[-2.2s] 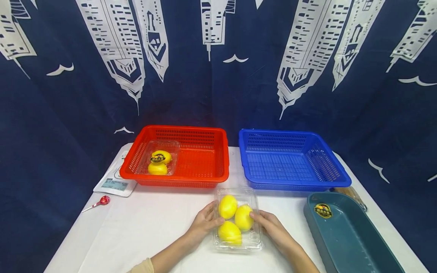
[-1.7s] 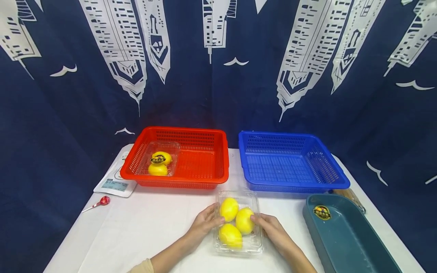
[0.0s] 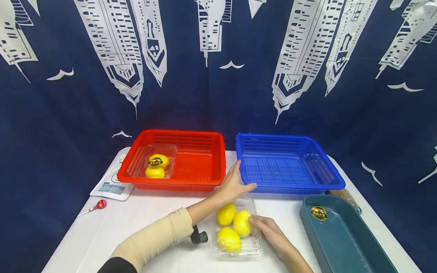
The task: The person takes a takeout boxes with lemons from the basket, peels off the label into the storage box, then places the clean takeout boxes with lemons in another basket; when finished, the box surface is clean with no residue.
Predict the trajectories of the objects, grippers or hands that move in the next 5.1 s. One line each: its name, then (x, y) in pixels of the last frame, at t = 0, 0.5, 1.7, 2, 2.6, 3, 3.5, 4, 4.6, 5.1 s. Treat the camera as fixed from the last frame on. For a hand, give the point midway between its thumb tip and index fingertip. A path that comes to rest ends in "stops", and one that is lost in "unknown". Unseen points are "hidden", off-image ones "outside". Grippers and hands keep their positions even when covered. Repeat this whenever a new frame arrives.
clear plastic box with three lemons: (236, 226) (235, 226) (236, 226) (238, 231) (250, 246) (269, 244) (294, 222) (304, 196) (313, 164) (309, 158)
right hand: (252, 220) (252, 218) (253, 220) (256, 224) (270, 236) (288, 233) (312, 210) (321, 188) (330, 159) (323, 151)

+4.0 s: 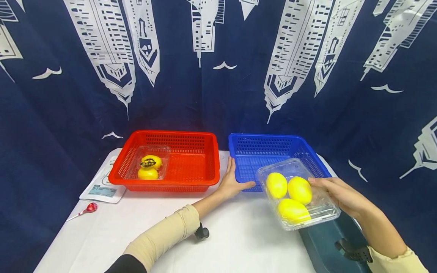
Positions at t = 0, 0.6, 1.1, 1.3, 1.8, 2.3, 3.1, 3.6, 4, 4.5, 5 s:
clear plastic box with three lemons: (296, 193) (304, 162) (300, 157) (298, 155) (292, 157) (293, 162) (292, 164) stops
right hand: (312, 185) (320, 157) (314, 150) (311, 148) (305, 153) (305, 156) (310, 161) (311, 162) (311, 163) (311, 163) (307, 161)

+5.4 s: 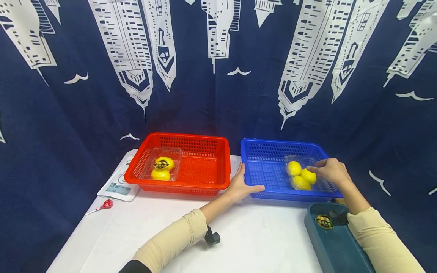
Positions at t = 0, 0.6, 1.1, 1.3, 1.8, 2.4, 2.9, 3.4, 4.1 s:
left hand: (258, 173) (253, 170) (227, 167) (209, 164) (157, 162) (144, 166) stops
right hand: (316, 167) (293, 169) (270, 170) (263, 171) (252, 172) (241, 176) (224, 178) (193, 166) (182, 141)

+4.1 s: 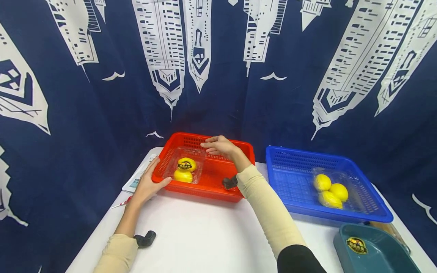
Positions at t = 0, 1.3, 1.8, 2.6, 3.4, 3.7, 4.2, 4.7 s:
clear plastic box with two lemons: (186, 166) (186, 165) (186, 165) (192, 156) (207, 153) (213, 155) (219, 164) (227, 175)
black and gold fruit label: (185, 165) (184, 163) (183, 163) (189, 150) (205, 148) (211, 151) (218, 160) (225, 172)
right hand: (208, 144) (203, 159) (203, 159) (210, 147) (227, 146) (233, 149) (242, 157) (247, 169)

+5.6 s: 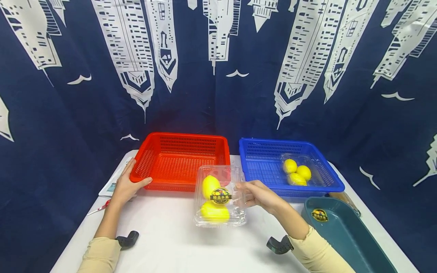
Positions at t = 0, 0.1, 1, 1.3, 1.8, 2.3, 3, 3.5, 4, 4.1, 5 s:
clear plastic box with two lemons: (221, 196) (223, 200) (239, 227) (241, 230) stops
black and gold fruit label: (221, 196) (223, 201) (239, 231) (241, 233) stops
left hand: (146, 168) (146, 168) (147, 168) (146, 168) (146, 168) (146, 167) (146, 167) (143, 161) (182, 173) (191, 178) (225, 208)
right hand: (240, 190) (243, 194) (258, 219) (258, 221) (260, 223) stops

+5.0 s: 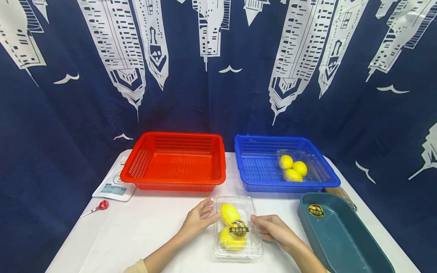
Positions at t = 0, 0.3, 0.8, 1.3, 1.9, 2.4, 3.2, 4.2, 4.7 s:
right hand: (257, 221) (256, 221) (256, 222) (256, 221) (260, 209) (248, 218) (245, 224) stops

